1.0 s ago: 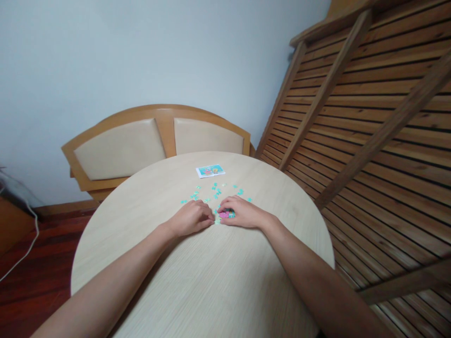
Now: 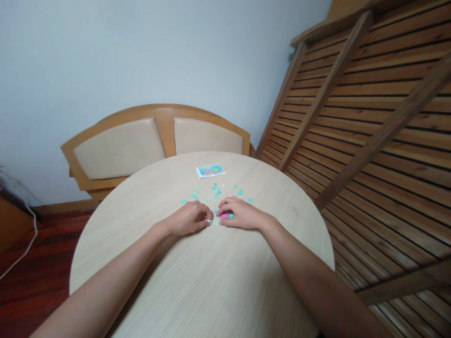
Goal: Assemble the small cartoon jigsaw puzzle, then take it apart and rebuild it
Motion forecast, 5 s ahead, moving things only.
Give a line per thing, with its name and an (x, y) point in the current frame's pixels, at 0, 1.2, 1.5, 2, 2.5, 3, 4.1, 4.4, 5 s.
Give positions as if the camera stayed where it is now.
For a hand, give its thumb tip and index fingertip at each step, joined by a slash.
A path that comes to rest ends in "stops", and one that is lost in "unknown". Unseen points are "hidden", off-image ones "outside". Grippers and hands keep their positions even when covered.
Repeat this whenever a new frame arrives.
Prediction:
pale green puzzle piece: (211, 221) (214, 217) (221, 204) (241, 205) (242, 210) (243, 213) (242, 220) stops
left hand: (208, 223)/(211, 222) (215, 213)/(216, 216) (219, 208)/(220, 203) (225, 234)/(231, 227) (219, 228)/(224, 225) stops
right hand: (220, 224)/(217, 218) (216, 222)/(215, 218) (221, 209)/(224, 211) (241, 208)/(245, 205) (242, 213)/(243, 213) (245, 217)/(239, 213) (245, 223)/(243, 221) stops

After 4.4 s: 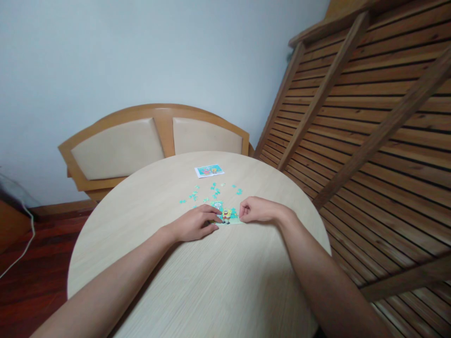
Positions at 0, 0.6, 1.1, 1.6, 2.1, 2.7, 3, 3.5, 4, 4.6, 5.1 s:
pale green puzzle piece: (240, 220) (240, 221) (246, 226) stops
pale green puzzle piece: (222, 185) (222, 185) (222, 185) (222, 185) (229, 196) (233, 203) (219, 208) (212, 207) (212, 215) stops
left hand: (218, 228)/(223, 225) (217, 229)/(223, 225) (219, 235)/(230, 226) (222, 238)/(234, 230) (219, 224)/(226, 221) (209, 213)/(214, 212) (213, 212)/(216, 213) (212, 212)/(215, 213) (212, 216)/(214, 218) (211, 216)/(213, 219) (211, 221)/(212, 219)
right hand: (245, 222)/(242, 221) (247, 222)/(244, 221) (246, 195)/(244, 191) (227, 197)/(223, 185) (233, 199)/(229, 198) (235, 204)/(234, 203) (220, 215)/(221, 209) (217, 220)/(212, 207) (222, 224)/(219, 209) stops

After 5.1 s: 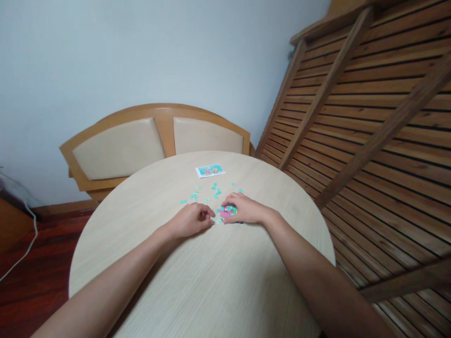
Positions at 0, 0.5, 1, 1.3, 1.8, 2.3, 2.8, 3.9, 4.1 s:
turquoise puzzle piece: (183, 202) (183, 202) (183, 202) (184, 199) (184, 202) (186, 201) (202, 205) hidden hidden
left hand: (212, 221)/(214, 220) (214, 222)/(213, 220) (211, 222)/(211, 220) (183, 198)/(183, 198) (182, 202)/(182, 202) (185, 203)/(184, 204) (203, 206)/(203, 204) (215, 227)/(222, 220) (215, 225)/(222, 220)
right hand: (224, 224)/(221, 208) (225, 224)/(221, 208) (224, 226)/(220, 211) (224, 227)/(220, 213) (224, 227)/(220, 212) (220, 214)/(219, 203) (228, 199)/(223, 195) (239, 197)/(238, 196) (239, 199)/(240, 198)

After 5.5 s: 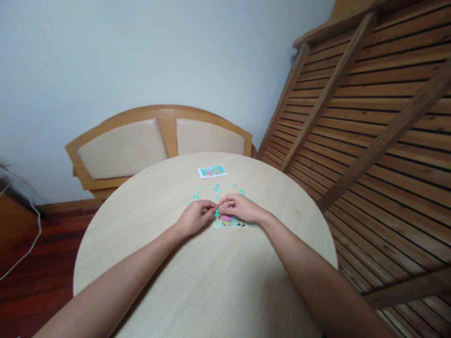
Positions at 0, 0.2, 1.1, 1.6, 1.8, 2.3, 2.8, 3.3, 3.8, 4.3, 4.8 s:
turquoise puzzle piece: hidden hidden hidden hidden (251, 201) (251, 201) (251, 203) (252, 202) (251, 203) (245, 204) (236, 209)
left hand: (216, 210)/(220, 212) (216, 212)/(220, 214) (218, 217)/(223, 216) (218, 217)/(221, 217) (218, 221)/(221, 222) (216, 226)/(222, 224) (205, 210)/(210, 211) (216, 227)/(226, 218) (216, 228)/(218, 228) (217, 231)/(224, 227) (217, 231)/(224, 228)
right hand: (219, 213)/(218, 208) (221, 217)/(219, 210) (224, 220)/(219, 216) (246, 198)/(242, 197) (255, 197)/(251, 195) (251, 203)/(250, 200) (252, 205)/(251, 203) (253, 204)/(251, 203) (254, 207)/(251, 203) (244, 205)/(244, 203) (237, 209)/(235, 210)

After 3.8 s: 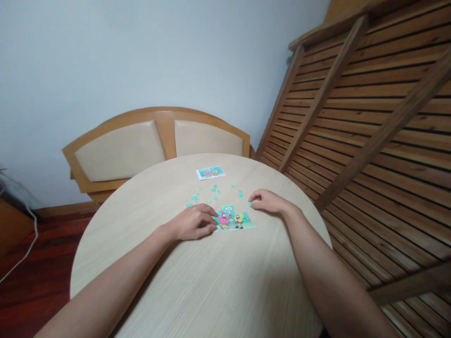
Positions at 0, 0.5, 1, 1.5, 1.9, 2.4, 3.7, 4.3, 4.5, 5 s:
turquoise puzzle piece: (249, 204) (244, 204) (235, 209) (235, 210) (237, 212) (236, 212) (231, 212) stops
left hand: (214, 228)/(217, 228) (215, 232)/(223, 228) (216, 232)/(223, 228) (216, 232)/(223, 228) (215, 231)/(222, 228) (210, 220)/(214, 220) (195, 208)/(197, 200) (199, 212)/(201, 202) (196, 210)/(198, 201) (185, 204)/(186, 203)
right hand: (252, 207)/(249, 204) (242, 205)/(242, 203) (236, 210)/(233, 210) (236, 209)/(235, 211) (237, 211)/(236, 211) (236, 212)/(235, 212) (238, 201)/(238, 194) stops

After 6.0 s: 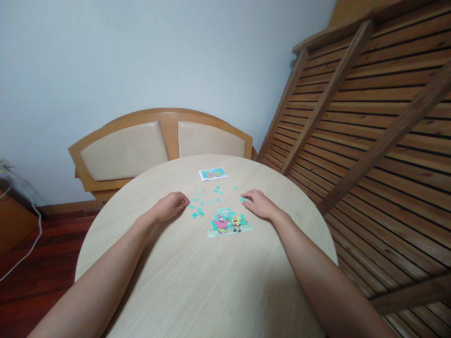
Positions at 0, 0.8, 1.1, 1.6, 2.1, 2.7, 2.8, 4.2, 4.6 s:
turquoise puzzle piece: (191, 207) (191, 207) (191, 207) (191, 207) (191, 207) (195, 204) (198, 203) (237, 209) (236, 209)
left hand: (187, 204)/(189, 206) (202, 215)/(202, 215) (203, 216)/(203, 216) (193, 204)/(196, 207) (188, 204)/(190, 206) (194, 206)/(193, 207) (197, 205)/(196, 205) (223, 232)/(231, 229) (223, 233)/(231, 229)
right hand: (243, 202)/(241, 197) (242, 202)/(241, 197) (242, 202)/(241, 197) (243, 203)/(239, 199) (244, 202)/(238, 200) (243, 202)/(239, 197) (241, 201)/(237, 197) (238, 210)/(236, 211) (237, 212)/(235, 212)

